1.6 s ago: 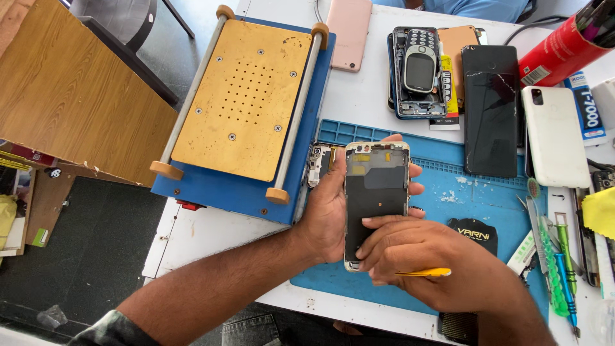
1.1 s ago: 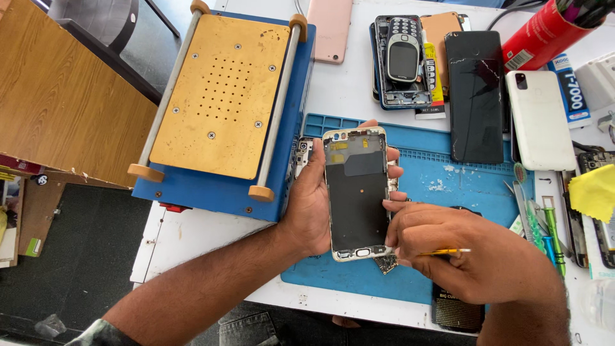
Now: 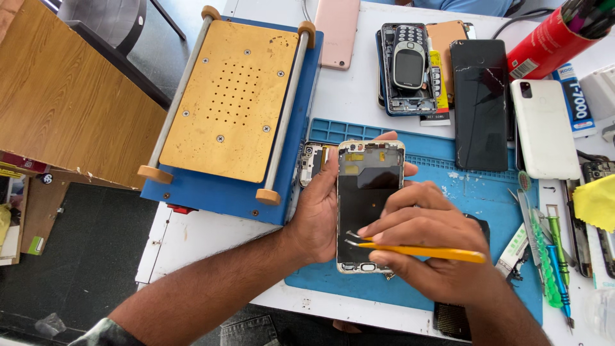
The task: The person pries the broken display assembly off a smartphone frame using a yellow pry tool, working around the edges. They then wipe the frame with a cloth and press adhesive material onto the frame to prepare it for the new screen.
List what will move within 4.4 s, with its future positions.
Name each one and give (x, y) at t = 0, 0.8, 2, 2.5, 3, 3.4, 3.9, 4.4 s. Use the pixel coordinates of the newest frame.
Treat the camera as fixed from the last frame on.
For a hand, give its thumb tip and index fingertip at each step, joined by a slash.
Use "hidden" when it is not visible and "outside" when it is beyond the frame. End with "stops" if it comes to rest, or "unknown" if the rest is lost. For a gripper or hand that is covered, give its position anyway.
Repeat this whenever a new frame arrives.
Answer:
white-edged smartphone frame: (370, 207) (368, 211) (379, 198) (375, 253) (378, 233) (374, 234) (374, 243) (371, 244)
yellow tweezers (pry tool): (418, 251) (482, 196) (437, 182) (412, 224) (513, 204) (468, 206) (463, 199) (448, 206)
left hand: (326, 145)/(391, 139) (327, 147)/(392, 142) (314, 164)/(348, 117) (383, 174)/(426, 209) (362, 165)/(414, 171) (354, 162)/(409, 168) (371, 173)/(389, 181) (373, 174)/(389, 180)
right hand: (371, 261)/(378, 241) (474, 192)/(454, 197) (413, 191)/(403, 189) (403, 217)/(391, 198) (543, 200)/(470, 187) (421, 193)/(431, 175) (417, 194)/(421, 186) (404, 198)/(409, 191)

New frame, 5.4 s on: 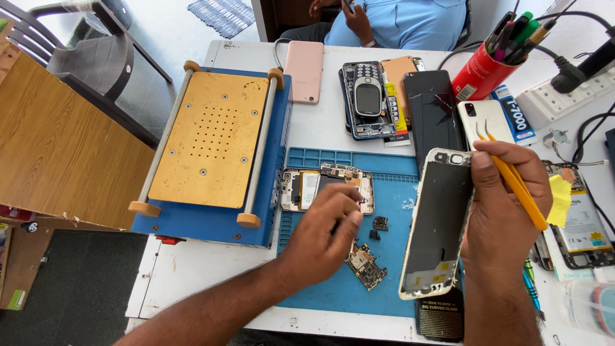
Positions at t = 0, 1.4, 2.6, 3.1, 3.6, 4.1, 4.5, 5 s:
white-edged smartphone frame: (437, 223) (350, 232) (353, 241) (354, 248) (348, 231) (355, 244) (353, 238) (343, 220)
yellow tweezers (pry tool): (513, 179) (425, 215) (411, 236) (393, 247) (373, 252) (404, 231) (385, 240) (371, 264)
left hand: (359, 215)/(356, 221) (309, 184)/(371, 185) (319, 192)/(374, 206) (319, 196)/(369, 208) (309, 180)/(360, 193) (326, 196)/(370, 211) (320, 190)/(367, 201) (298, 172)/(354, 167)
right hand: (478, 155)/(487, 147) (394, 200)/(401, 189) (370, 214)/(375, 203) (353, 233)/(358, 223) (339, 253)/(343, 241) (365, 223)/(374, 211) (351, 238)/(355, 227) (336, 269)/(336, 262)

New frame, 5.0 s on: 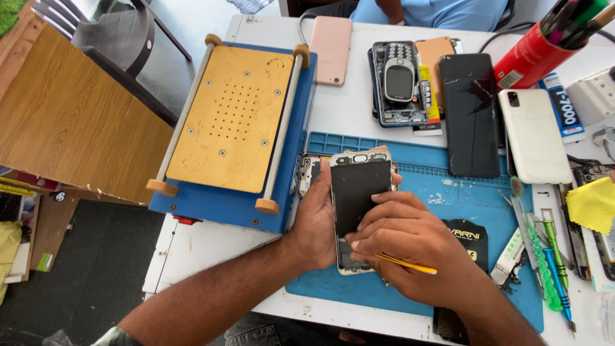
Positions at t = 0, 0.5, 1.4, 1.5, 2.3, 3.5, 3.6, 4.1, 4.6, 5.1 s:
white-edged smartphone frame: (364, 211) (358, 205) (359, 206) (360, 206) (357, 205) (356, 203) (355, 202) (356, 205) (346, 196) (344, 194)
yellow tweezers (pry tool): (394, 260) (402, 274) (404, 269) (394, 273) (404, 267) (434, 247) (435, 244) (438, 246) (413, 221) (395, 222)
left hand: (320, 158)/(380, 156) (314, 156)/(373, 155) (318, 156)/(385, 169) (317, 156)/(384, 168) (317, 155)/(382, 166) (314, 156)/(375, 159) (312, 155)/(375, 158) (314, 155)/(375, 160) (299, 157)/(369, 153) (298, 161)/(357, 148)
right hand: (355, 263)/(356, 255) (370, 289)/(372, 284) (380, 286)/(376, 280) (367, 287)/(365, 281) (376, 287)/(377, 282) (410, 266)/(405, 258) (409, 266)/(407, 256) (410, 266)/(419, 262) (388, 233)/(401, 231) (385, 238)/(391, 228)

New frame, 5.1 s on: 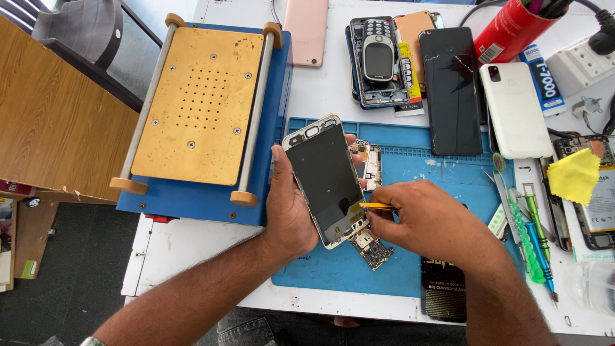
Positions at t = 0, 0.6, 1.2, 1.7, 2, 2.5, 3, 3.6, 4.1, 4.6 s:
white-edged smartphone frame: (326, 181) (327, 180) (343, 169) (388, 135) (395, 158) (363, 214) (363, 221) (365, 226) (363, 229) (362, 231)
yellow tweezers (pry tool): (381, 206) (388, 205) (416, 167) (481, 135) (468, 132) (446, 176) (474, 172) (432, 193) (430, 194) (421, 205)
left hand: (274, 148)/(336, 132) (270, 145)/(339, 132) (277, 161)/(299, 107) (282, 173)/(325, 114) (289, 174)/(331, 119) (375, 202)/(388, 159) (333, 162)/(401, 174) (339, 177)/(392, 198) (338, 177)/(394, 203) (337, 174)/(388, 193)
right hand: (371, 223)/(376, 213) (380, 224)/(384, 210) (396, 186)/(389, 181) (457, 125)/(455, 121) (452, 129)/(452, 127) (422, 169)/(418, 149) (436, 171)/(438, 159) (388, 188)/(401, 174) (389, 193)/(402, 179) (375, 194)/(391, 190)

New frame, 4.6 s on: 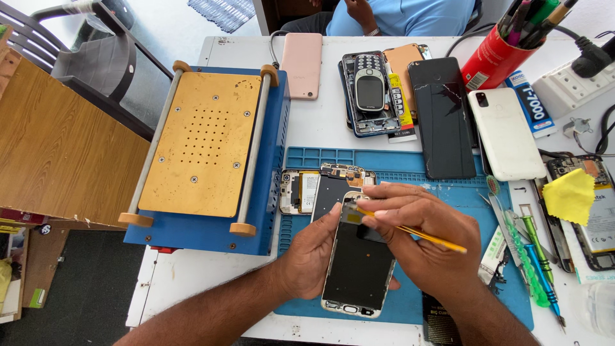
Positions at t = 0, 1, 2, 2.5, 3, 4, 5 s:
white-edged smartphone frame: (360, 257) (346, 224) (344, 219) (331, 209) (328, 209) (339, 216) (361, 259)
yellow tweezers (pry tool): (413, 232) (362, 258) (365, 270) (353, 241) (352, 238) (401, 212) (474, 189)
left hand: (334, 200)/(384, 218) (308, 177)/(360, 169) (302, 176)/(352, 162) (284, 175)/(332, 154) (282, 178)/(330, 153) (294, 180)/(349, 172) (330, 191)/(388, 206)
right hand: (369, 221)/(384, 217) (339, 266)/(343, 268) (347, 290)/(347, 286) (330, 268)/(338, 258) (332, 270)/(339, 252) (374, 229)/(382, 215) (445, 190)/(463, 192)

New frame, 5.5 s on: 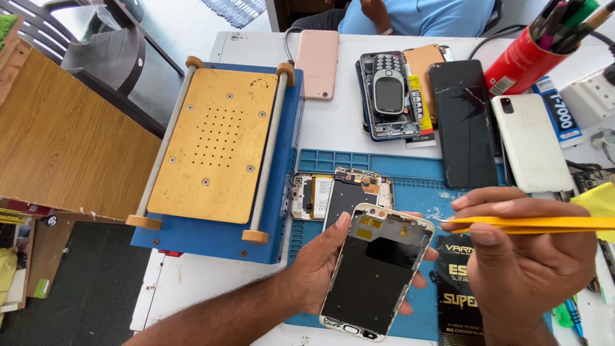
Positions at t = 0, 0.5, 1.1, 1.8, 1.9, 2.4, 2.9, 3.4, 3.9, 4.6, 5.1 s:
yellow tweezers (pry tool): (529, 225) (531, 227) (504, 213) (507, 215) (502, 213) (506, 211) (510, 211) (520, 212) (517, 218) (504, 218) (473, 221)
left hand: (344, 207)/(411, 228) (342, 208)/(409, 221) (345, 208)/(408, 223) (345, 210)/(406, 221) (344, 209)/(406, 222) (342, 205)/(405, 217) (342, 207)/(404, 221) (342, 207)/(403, 214) (340, 205)/(403, 211) (344, 205)/(405, 219) (343, 207)/(391, 196)
right hand: (482, 219)/(506, 207) (463, 221)/(488, 201) (451, 221)/(466, 202) (450, 222)/(463, 201) (449, 220)/(461, 202) (451, 217)/(464, 200) (455, 212)/(467, 203) (466, 208)/(480, 198) (465, 214)/(483, 201) (446, 218)/(465, 198) (426, 211)/(439, 197)

